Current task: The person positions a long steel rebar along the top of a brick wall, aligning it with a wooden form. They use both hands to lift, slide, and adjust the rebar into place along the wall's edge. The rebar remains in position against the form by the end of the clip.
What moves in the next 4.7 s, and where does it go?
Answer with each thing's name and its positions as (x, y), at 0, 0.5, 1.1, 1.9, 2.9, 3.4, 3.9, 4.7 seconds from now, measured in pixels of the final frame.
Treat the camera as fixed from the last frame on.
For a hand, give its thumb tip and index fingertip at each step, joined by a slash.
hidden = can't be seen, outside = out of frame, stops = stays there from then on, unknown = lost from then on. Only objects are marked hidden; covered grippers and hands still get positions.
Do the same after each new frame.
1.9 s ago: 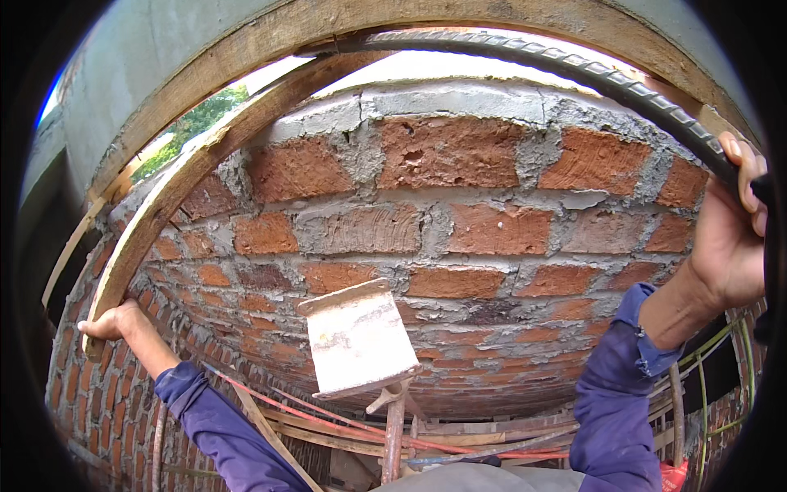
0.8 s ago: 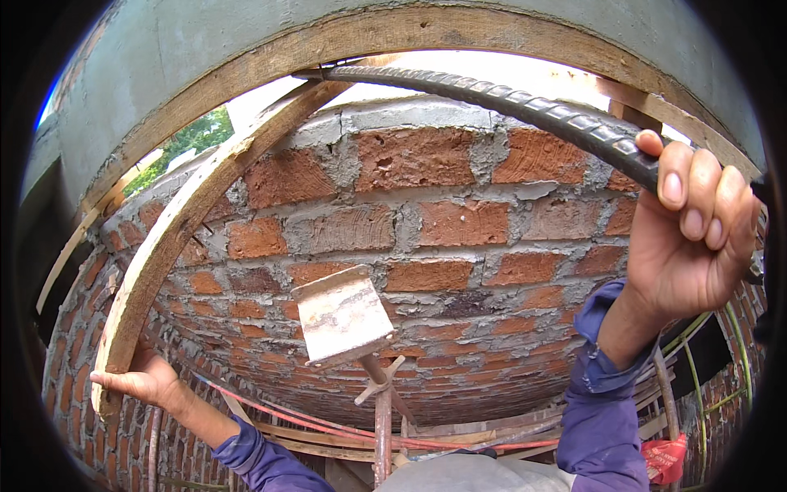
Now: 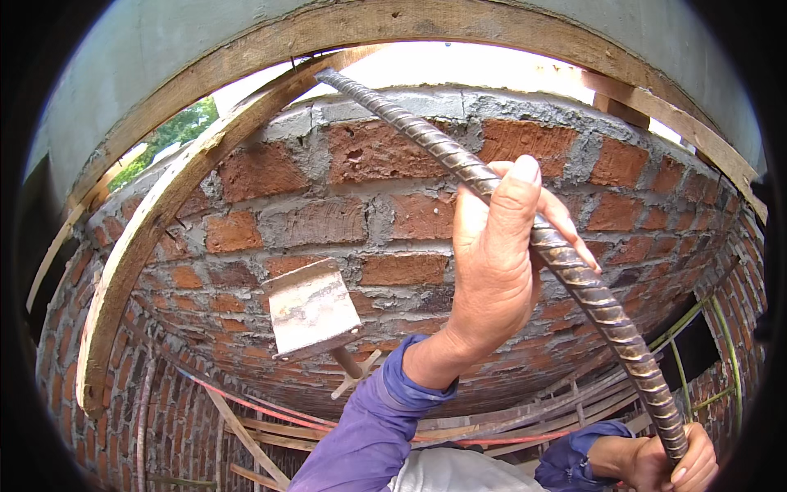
ribbed steel rebar crowbar: (547, 240) (546, 176) (553, 124) (588, 75) (528, 150) (530, 62) (538, 86) (514, 184)
long wooden plank with nails: (176, 184) (176, 184) (176, 184) (176, 184) (147, 168) (125, 201) (132, 193) (153, 204)
left hand: (503, 171)/(543, 223) (476, 100)/(491, 116) (473, 68)/(485, 75) (269, 260)/(214, 237) (40, 327)/(44, 304) (48, 336)/(50, 314) (43, 346)/(46, 322) (83, 363)/(81, 326)

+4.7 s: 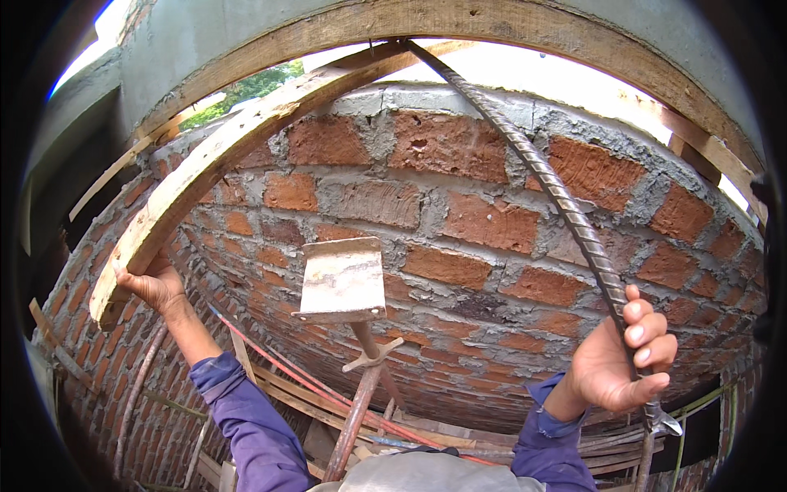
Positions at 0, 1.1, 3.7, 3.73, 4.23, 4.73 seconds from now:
ribbed steel rebar crowbar: (566, 207) (598, 186) hidden hidden hidden (598, 101)
long wooden plank with nails: (219, 150) (249, 134) (229, 132) (224, 137) (215, 142) (220, 142)
left hand: (114, 273)/(123, 242) (147, 271)/(134, 223) (148, 227)/(134, 195) stops
right hand: (658, 379)/(638, 354) (747, 347)/(712, 366) unknown

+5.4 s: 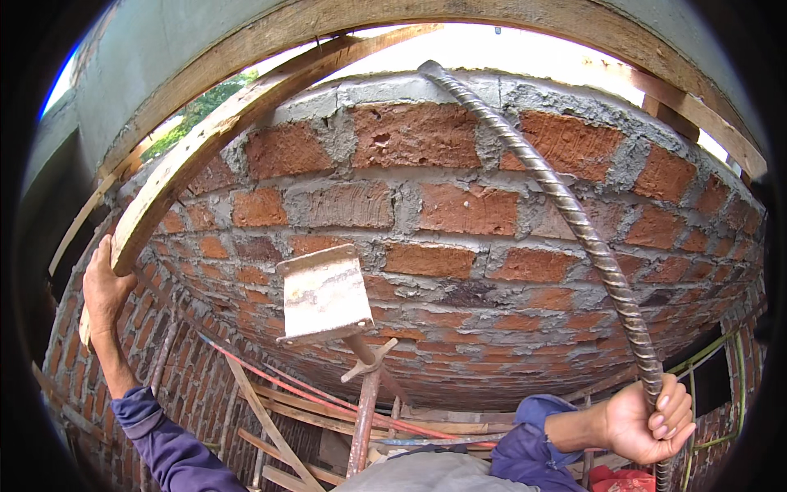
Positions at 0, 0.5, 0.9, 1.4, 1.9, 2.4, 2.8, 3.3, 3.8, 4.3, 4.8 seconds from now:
ribbed steel rebar crowbar: (578, 221) (568, 235) (556, 235) (553, 236) (556, 231) (557, 224) (587, 243) (516, 211) (394, 136) (136, 98) hidden
long wooden plank with nails: (197, 148) (221, 119) (230, 113) (226, 112) (239, 99) (205, 138) stops
left hand: (122, 275)/(106, 235) (127, 244)/(121, 204) (128, 219)/(113, 202) (134, 219)/(103, 228) (138, 186)/(127, 193) (501, 339)/(525, 294) (631, 216)/(583, 236) (491, 154)/(473, 161) (661, 260)/(636, 228) unknown
right hand: (695, 423)/(663, 441) (670, 463)/(636, 471) outside outside outside/(617, 489) (680, 425)/(641, 424) unknown

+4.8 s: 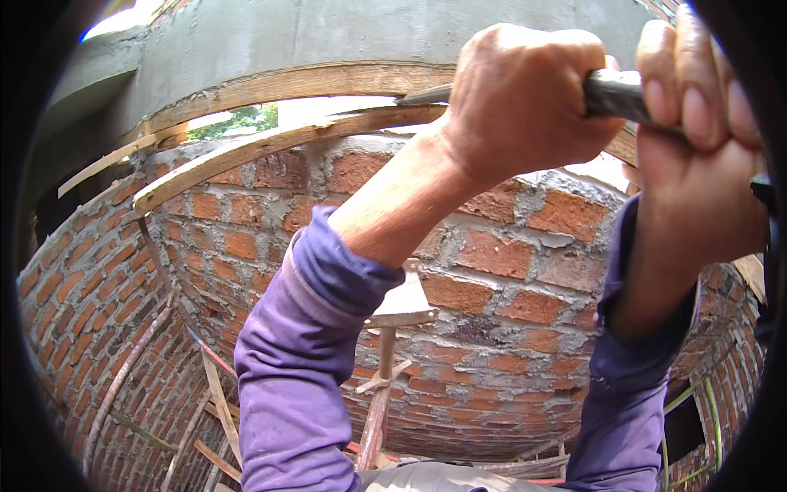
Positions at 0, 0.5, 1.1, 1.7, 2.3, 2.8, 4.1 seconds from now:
ribbed steel rebar crowbar: (590, 93) (558, 88) (551, 104) (516, 167) (508, 193) (483, 213) (574, 241)
left hand: (603, 119)/(572, 108) (630, 103)/(604, 92) (631, 125)/(603, 118) (608, 236)/(591, 221) (600, 259)/(575, 260) (551, 305)/(541, 304) (592, 237)/(579, 252)

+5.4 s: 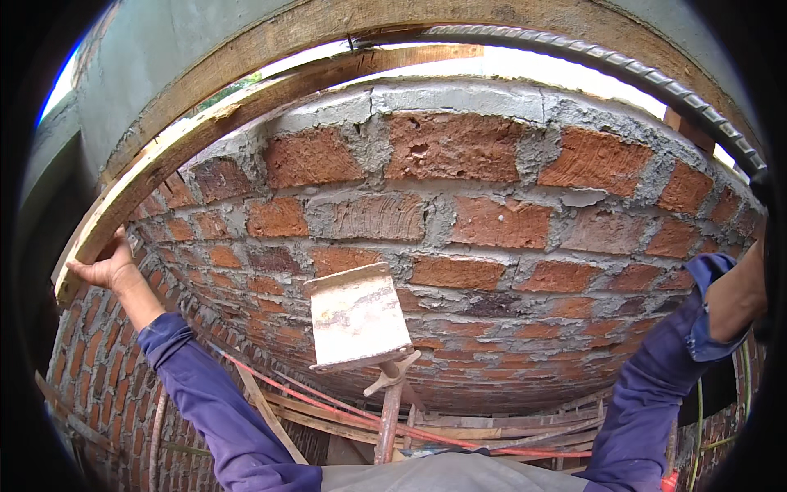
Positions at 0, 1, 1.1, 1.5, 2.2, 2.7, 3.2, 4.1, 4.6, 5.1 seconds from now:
ribbed steel rebar crowbar: hidden (670, 97) (685, 67) (680, 165) (644, 138) (635, 101) (567, 177) (611, 160) (628, 154) (648, 221)
long wooden plank with nails: (203, 127) (132, 162) (114, 173) (105, 162) (178, 129) (172, 119) (164, 148) (163, 142) (171, 152) (165, 183)

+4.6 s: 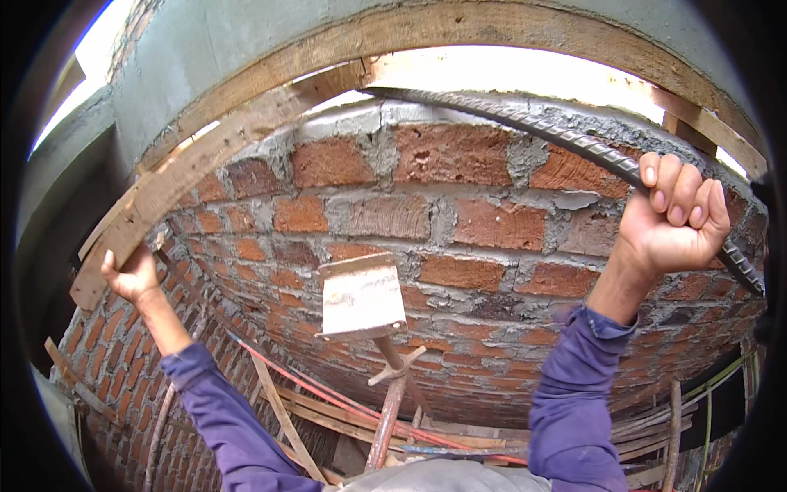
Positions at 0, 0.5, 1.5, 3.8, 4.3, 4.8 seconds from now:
ribbed steel rebar crowbar: (590, 150) (606, 206) (536, 138) hidden hidden hidden
long wooden plank with nails: (209, 153) (204, 178) (176, 197) hidden (175, 479) (227, 464)
left hand: (103, 253)/(104, 232) (114, 287)/(116, 266) (124, 282)/(121, 264) unknown
right hand: (734, 193)/(710, 224) (746, 320)/(710, 338) (624, 149)/(611, 177) unknown

